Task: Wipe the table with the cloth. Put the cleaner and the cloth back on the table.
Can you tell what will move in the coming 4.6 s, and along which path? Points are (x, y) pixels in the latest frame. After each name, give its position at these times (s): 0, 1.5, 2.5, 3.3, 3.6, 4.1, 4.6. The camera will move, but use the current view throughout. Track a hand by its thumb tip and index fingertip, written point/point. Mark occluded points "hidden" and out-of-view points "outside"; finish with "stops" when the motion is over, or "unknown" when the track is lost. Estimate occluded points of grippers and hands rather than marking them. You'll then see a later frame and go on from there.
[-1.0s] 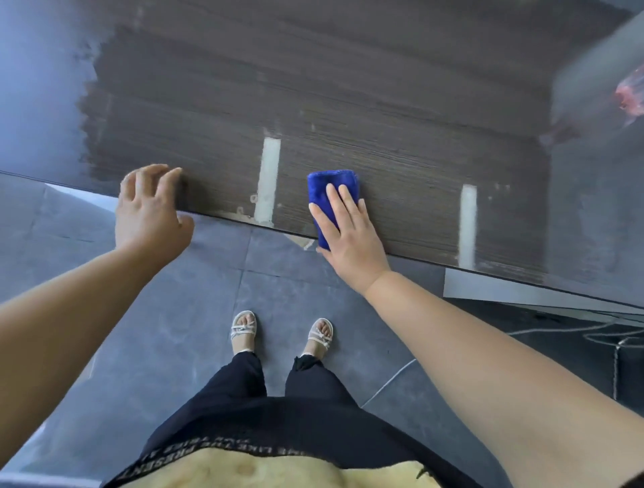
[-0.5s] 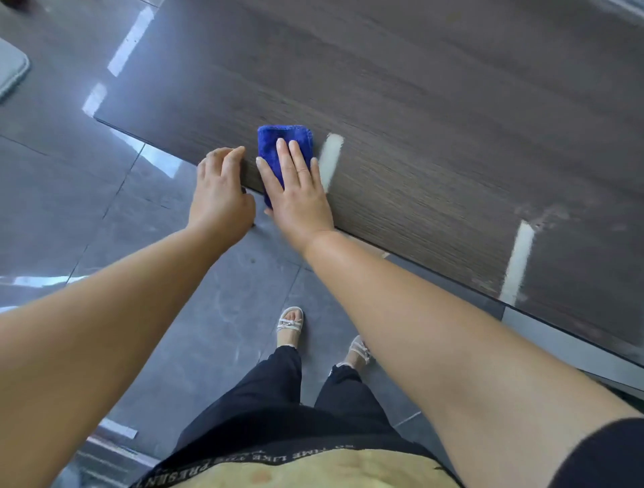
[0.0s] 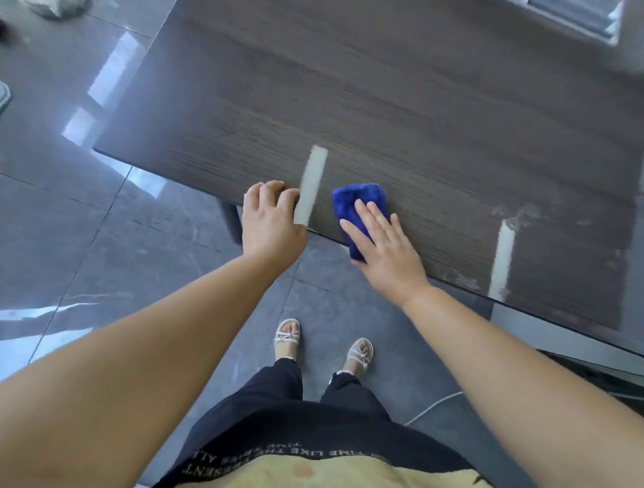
blue cloth: (360, 214) outside outside outside outside outside outside
left hand: (296, 218)/(293, 184) outside outside outside outside outside outside
right hand: (356, 261)/(347, 217) outside outside outside outside outside outside

